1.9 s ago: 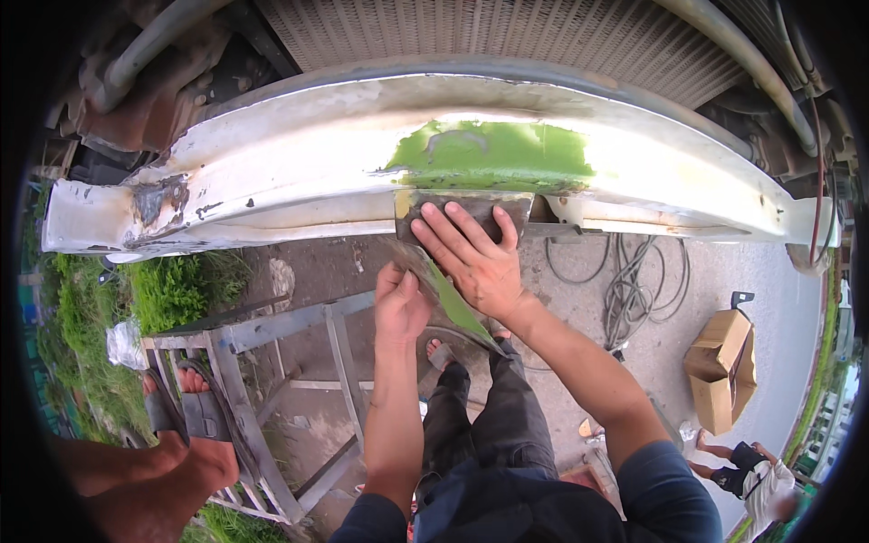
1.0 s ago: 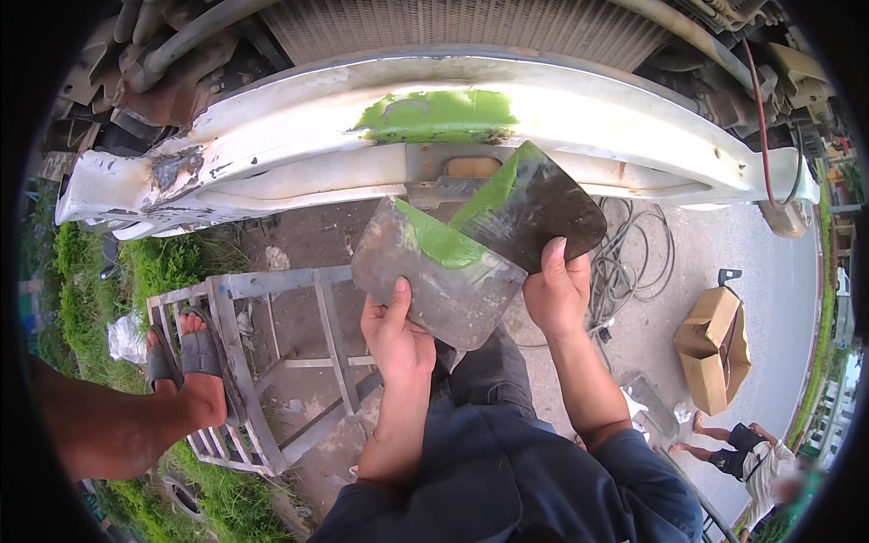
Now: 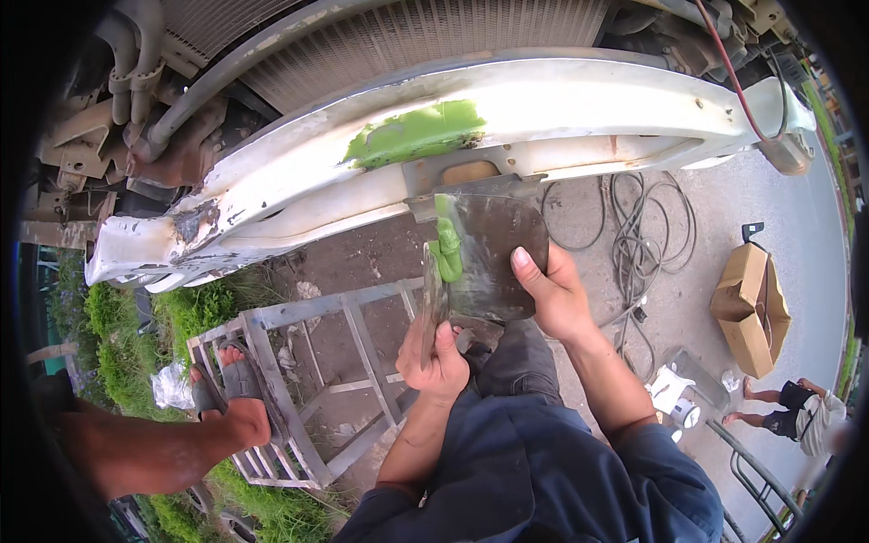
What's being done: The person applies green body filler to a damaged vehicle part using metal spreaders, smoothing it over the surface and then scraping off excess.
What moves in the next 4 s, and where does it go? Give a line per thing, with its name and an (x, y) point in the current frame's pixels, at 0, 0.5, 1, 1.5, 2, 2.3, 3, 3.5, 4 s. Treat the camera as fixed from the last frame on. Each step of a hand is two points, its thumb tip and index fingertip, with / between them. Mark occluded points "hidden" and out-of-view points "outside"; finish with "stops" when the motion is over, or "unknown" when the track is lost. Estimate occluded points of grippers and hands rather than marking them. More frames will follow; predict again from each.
small rounded metal spreader: (492, 252) (522, 189) (458, 171) (458, 171) (458, 182) (462, 170) (447, 171) (437, 184) (440, 174)
large metal spreader: (433, 301) (424, 316) (455, 227) (462, 218) (463, 226) (466, 219) (450, 231) (439, 233) (439, 238)
left hand: (443, 319)/(431, 301) (403, 322)/(403, 307) (412, 221)/(422, 204) (430, 218)/(435, 197) (438, 223)/(441, 203) (439, 214)/(443, 195) (413, 235)/(421, 217) (410, 227)/(417, 209) (404, 237)/(416, 213)
right hand: (515, 251)/(494, 241) (516, 233)/(507, 195) (456, 203)/(439, 173) (456, 200)/(437, 172) (456, 209)/(441, 186) (460, 193)/(442, 169) (449, 202)/(430, 167) (438, 205)/(419, 181) (452, 197)/(426, 165)

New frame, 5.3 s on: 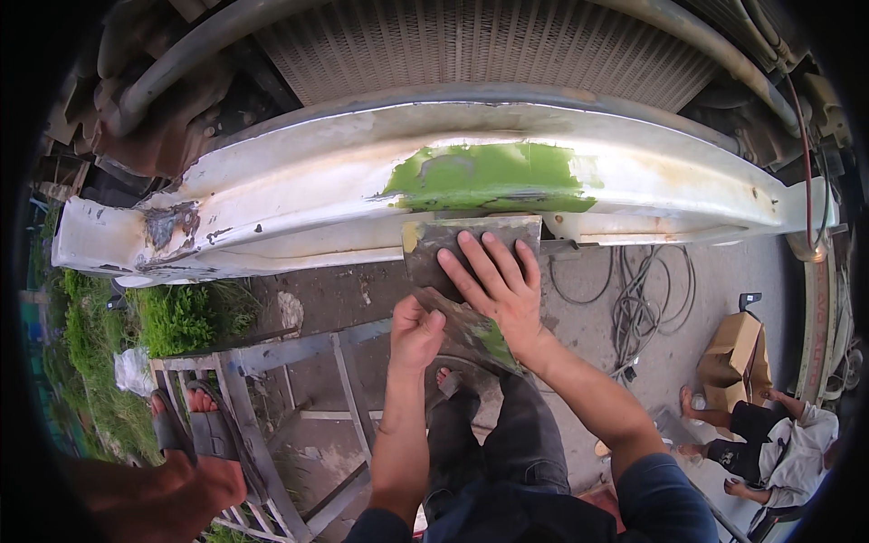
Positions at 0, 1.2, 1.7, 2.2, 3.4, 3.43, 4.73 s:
small rounded metal spreader: (470, 252) (452, 252) (467, 240) (482, 243) (499, 230) (500, 226) (484, 254)
large metal spreader: (470, 329) (451, 320) (467, 311) (482, 328) (509, 314) (511, 311) (478, 330)
left hand: (434, 319)/(441, 297) (420, 305)/(427, 282) (436, 297)/(446, 274) (445, 317)/(457, 293) (466, 295)/(480, 269) (468, 291)/(483, 264) (447, 310)/(455, 292)
right hand: (460, 287)/(447, 251) (445, 278)/(430, 246) (462, 266)/(449, 233) (481, 280)/(469, 238) (490, 282)/(490, 223) (492, 280)/(491, 220) (471, 286)/(467, 251)

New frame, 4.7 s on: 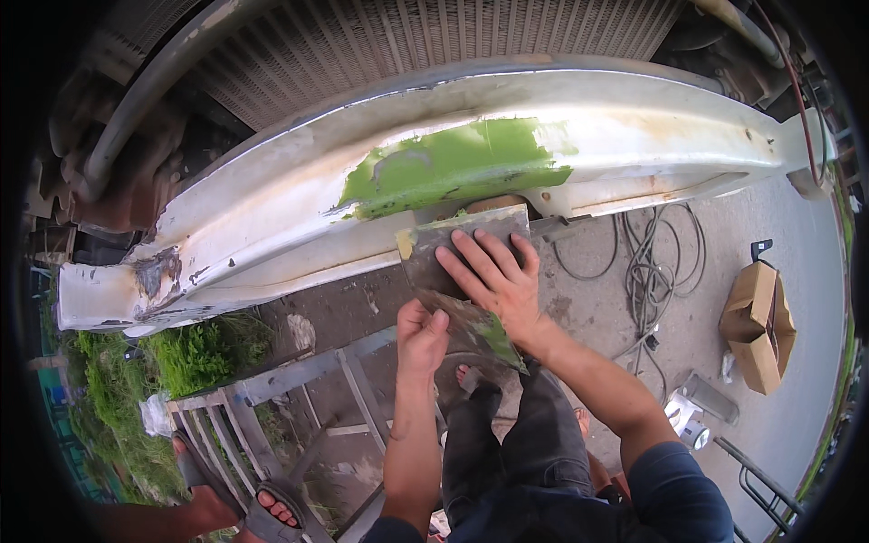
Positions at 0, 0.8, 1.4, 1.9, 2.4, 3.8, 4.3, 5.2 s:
small rounded metal spreader: (464, 248) (429, 285) (431, 244) (426, 231) (414, 228) (383, 188) (435, 238) (409, 442)
large metal spreader: (472, 329) (459, 407) (352, 505) (312, 505) (305, 512) (337, 515) (322, 510) (383, 412)
left hand: (436, 313)/(442, 293) (428, 383)/(433, 379) (305, 507)/(313, 486) (264, 503)/(276, 494) (260, 512)/(275, 501) (269, 518)/(285, 498) (289, 510)/(316, 496) (359, 412)/(336, 385)
right hand: (458, 284)/(446, 248) (448, 300)/(435, 271) (423, 252)/(436, 226) (411, 229)/(424, 205) (400, 257)/(405, 225) (374, 225)/(405, 191) (437, 244)/(440, 234) (453, 453)/(403, 429)

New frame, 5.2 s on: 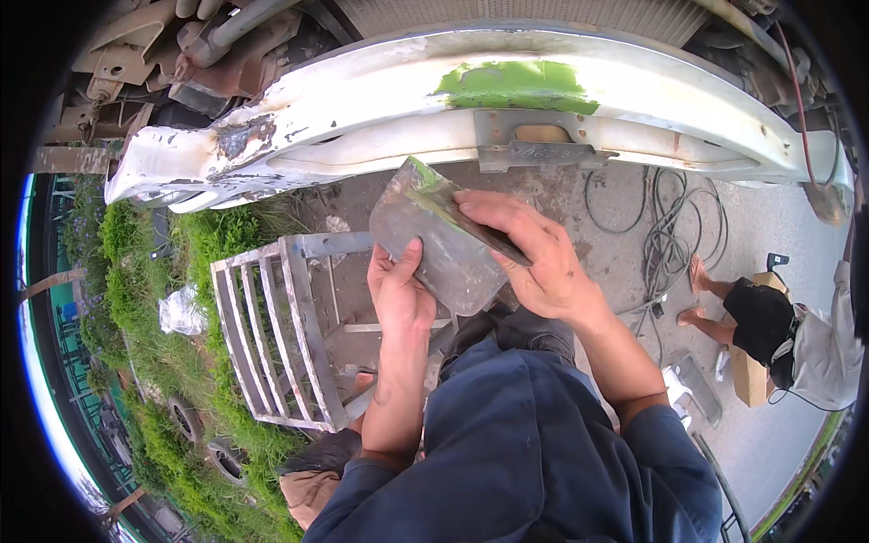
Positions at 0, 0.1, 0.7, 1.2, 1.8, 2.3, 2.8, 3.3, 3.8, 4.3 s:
small rounded metal spreader: (468, 224) (450, 241) (517, 298) (496, 126) (496, 143) (504, 140) (486, 120) (573, 89) (516, 108) (476, 146)
large metal spreader: (434, 244) (427, 250) (407, 264) (326, 317) (340, 304) (374, 298) (362, 301) stops
left hand: (417, 239)/(401, 219) (417, 247)/(399, 227) (382, 276)/(356, 252) (306, 331)/(295, 310) (318, 321)/(304, 293) (344, 314)/(327, 291) (335, 317)/(320, 295) (331, 320)/(313, 296) (339, 323)/(322, 297) (337, 322)/(321, 300)
right hand: (494, 247)/(471, 205) (497, 269)/(447, 227) (516, 315)/(499, 284) (509, 128)/(508, 118) (511, 150)/(514, 141) (518, 137)/(521, 131) (498, 116)/(505, 104) (580, 97)/(578, 77) (512, 129)/(503, 93) (472, 166)/(465, 130)

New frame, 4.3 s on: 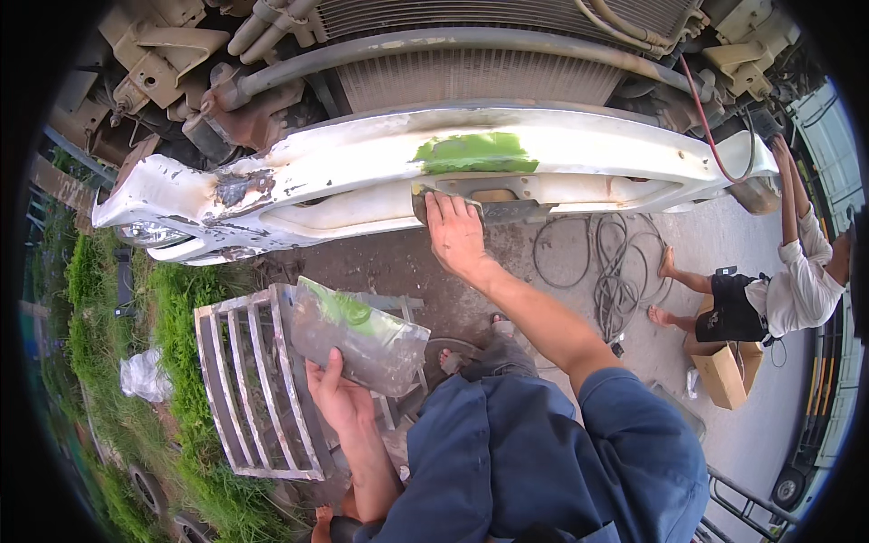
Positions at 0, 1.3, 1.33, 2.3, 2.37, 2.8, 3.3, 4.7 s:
small rounded metal spreader: (445, 205) (465, 207) (464, 210) (416, 362) (429, 360) (427, 303) (383, 443) (331, 474)
large metal spreader: (358, 337) (367, 328) (366, 330) (393, 396) (399, 400) (409, 415) (357, 534) (371, 512)
left hand: (335, 351)/(318, 333) (343, 341)/(328, 323) (343, 340)/(327, 323) (387, 408)/(365, 408) (394, 414)/(370, 414) (403, 440)/(379, 445) outside (396, 516)/(381, 521)
right hand: (443, 222)/(437, 192) (454, 227)/(446, 199) (454, 231)/(446, 203) (445, 361)/(414, 348) (458, 366)/(427, 357) (443, 288)/(423, 293) (379, 440)/(353, 424) (330, 471)/(313, 460)

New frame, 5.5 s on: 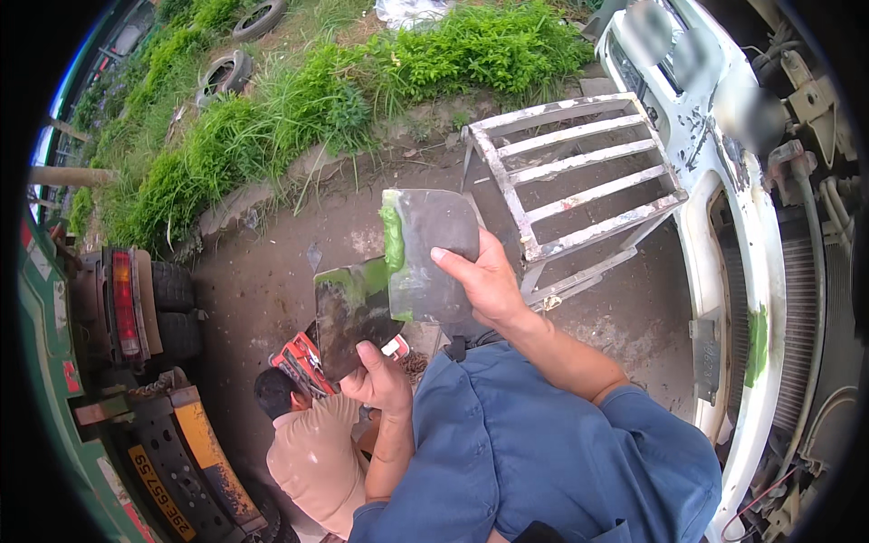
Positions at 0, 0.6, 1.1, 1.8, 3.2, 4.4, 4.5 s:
small rounded metal spreader: (432, 255) (414, 72) (496, 53) (557, 78) (593, 70) (601, 85) (599, 85)
large metal spreader: (356, 315) (334, 151) (366, 37) (509, 2) (549, 47) (564, 67) (562, 65)
left hand: (359, 345)/(343, 325) (317, 161)/(324, 146) (352, 26)/(365, 26) outside (558, 41)/(557, 46) (570, 61)/(586, 73) (568, 60)/(586, 72)
right hand: (437, 252)/(432, 227) (424, 69)/(430, 60) (496, 58)/(508, 57) (560, 82)/(565, 89) (584, 70)/(590, 63) (590, 81)/(595, 74) (590, 81)/(594, 73)

